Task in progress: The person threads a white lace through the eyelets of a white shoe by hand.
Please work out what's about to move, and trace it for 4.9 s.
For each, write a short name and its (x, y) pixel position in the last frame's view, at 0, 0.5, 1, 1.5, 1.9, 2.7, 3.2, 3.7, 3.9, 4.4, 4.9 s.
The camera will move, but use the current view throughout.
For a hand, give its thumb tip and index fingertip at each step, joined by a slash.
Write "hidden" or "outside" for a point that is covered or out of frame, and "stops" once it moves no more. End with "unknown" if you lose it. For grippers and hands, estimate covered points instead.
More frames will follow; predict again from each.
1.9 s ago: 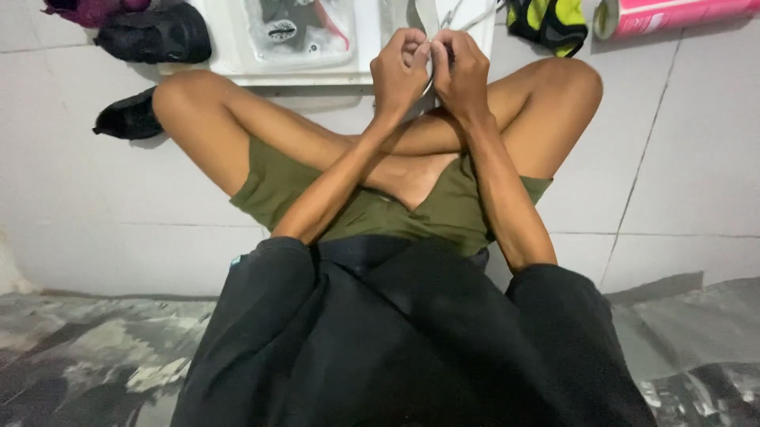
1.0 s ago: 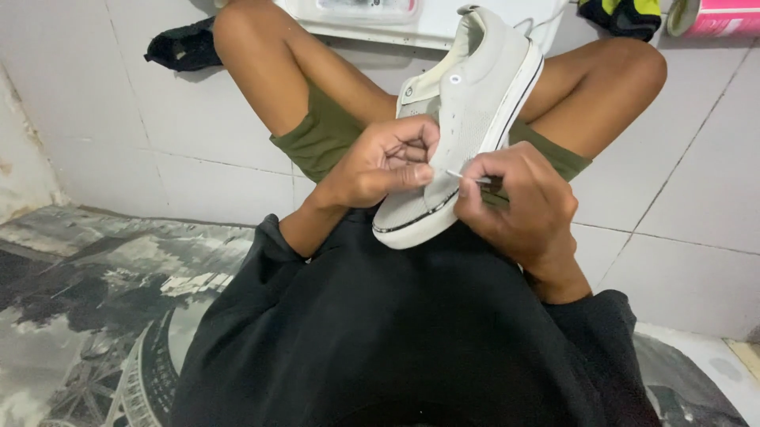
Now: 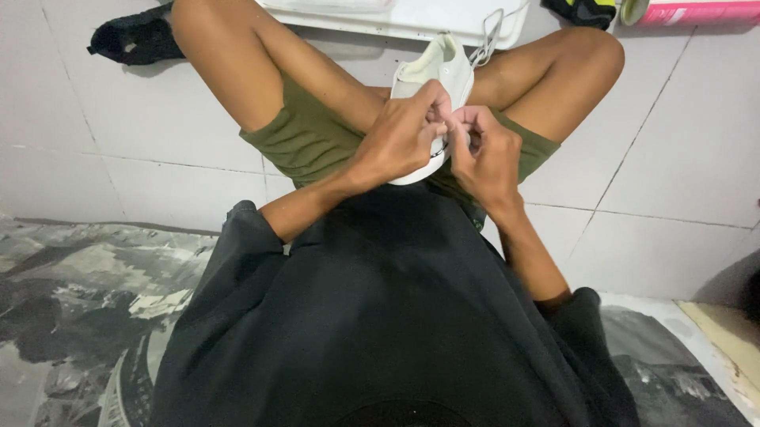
white canvas sneaker: (432, 95) (457, 50) outside (451, 14) (457, 13) (454, 4) (444, 13) (445, 12) (442, 20) (450, 18) (461, 16)
white shoelace: (483, 50) (471, 97) (459, 47) (455, 62) (462, 57) (449, 88) (440, 78) (441, 86) (444, 86) (476, 43) (482, 52)
left hand: (445, 128)/(448, 114) (440, 98)/(450, 108) (435, 49)/(446, 56) (438, 58)/(443, 37) (443, 57)/(458, 51) (433, 52)/(439, 54) (411, 56)/(407, 68) (417, 63)/(416, 58) (417, 58)/(403, 36) (408, 42)/(405, 43) (420, 38)/(418, 39)
right hand: (451, 118)/(457, 123) (475, 100)/(471, 103) (465, 41)/(461, 44) (453, 59)/(450, 60) (462, 57)/(453, 62) (447, 54)/(453, 49) (459, 60)/(458, 50) (428, 58)/(432, 56) (439, 56)/(446, 56) (417, 48)/(420, 47) (425, 43)/(430, 42)

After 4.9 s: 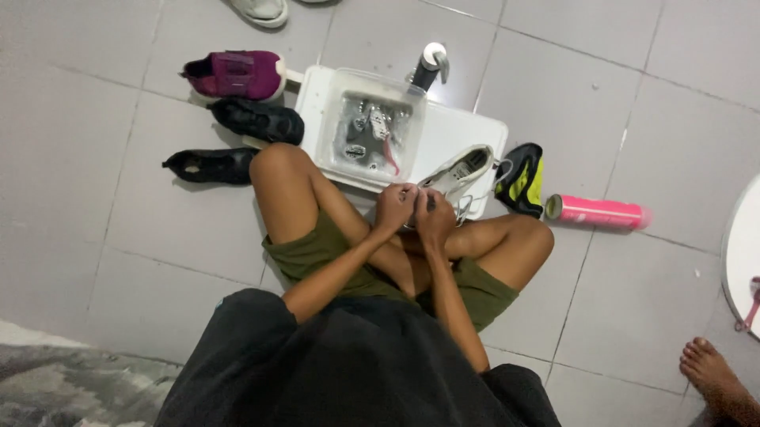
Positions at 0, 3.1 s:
white canvas sneaker: (451, 178) (487, 198)
left hand: (418, 189)/(416, 190) (370, 155)/(386, 139)
right hand: (422, 192)/(425, 192) (617, 232)/(629, 244)

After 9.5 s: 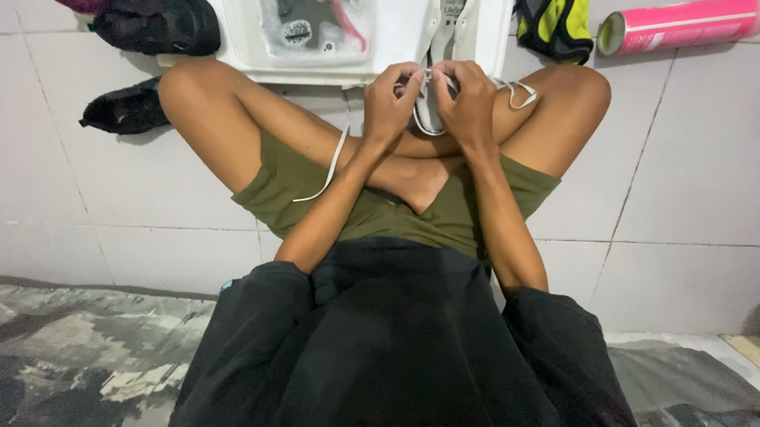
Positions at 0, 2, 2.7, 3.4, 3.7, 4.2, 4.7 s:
white canvas sneaker: (444, 50) (442, 34) (450, 32) (450, 32) (450, 32) (445, 23) (444, 21)
white shoelace: (425, 78) hidden (417, 79) (415, 67) (421, 63) (404, 46) (455, 56)
right hand: (438, 73)/(436, 72) (470, 92)/(441, 56) (375, 185)/(381, 180) (442, 125)/(444, 127) (456, 73)/(461, 77) (465, 50)/(461, 64) (467, 47)/(465, 65)

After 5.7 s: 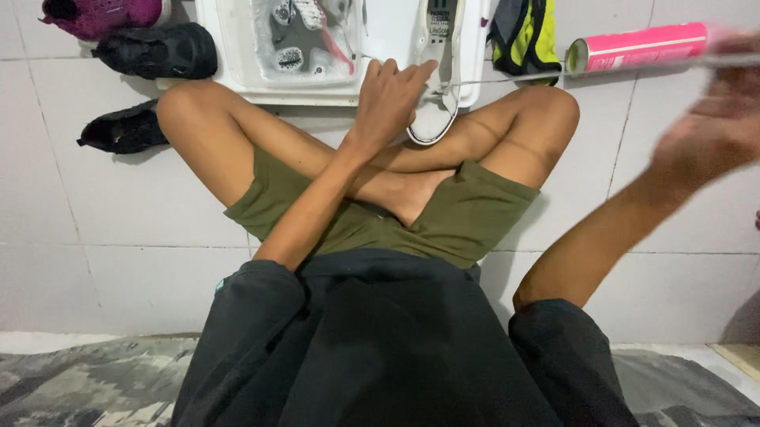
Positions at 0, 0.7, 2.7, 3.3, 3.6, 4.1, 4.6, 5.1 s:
white canvas sneaker: (437, 62) (438, 64) (431, 64) (430, 64) (428, 44) stops
white shoelace: (505, 79) (508, 93) (396, 65) (396, 67) (396, 68) (396, 70) (342, 91) (300, 110)
left hand: (394, 86)/(431, 61) (417, 78)/(428, 62) outside unknown
right hand: (742, 67)/(729, 35) (745, 54)/(714, 63) (450, 89)/(455, 99) (436, 86)/(433, 71) (383, 94)/(390, 55) (406, 74)/(398, 90) (383, 141)/(378, 141) (359, 138)/(356, 137)

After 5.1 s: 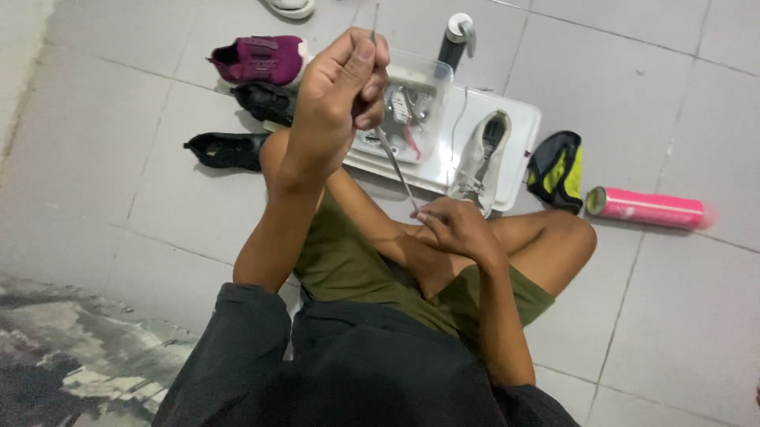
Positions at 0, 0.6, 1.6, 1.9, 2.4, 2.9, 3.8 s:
white shoelace: (401, 178) (480, 177) (449, 162) (439, 171) (485, 195) (451, 157) (445, 156)
left hand: (376, 49)/(387, 66) (489, 176)/(489, 180) (492, 178)/(490, 180) (489, 177)/(490, 175) (481, 192)/(484, 194) (487, 184)/(483, 193) (490, 176)/(490, 177)
right hand: (421, 214)/(416, 213) (488, 180)/(496, 163) (499, 179)/(501, 181) (504, 180)/(501, 185) (498, 189)/(496, 186) (492, 183)/(491, 184) (498, 184)/(502, 174)

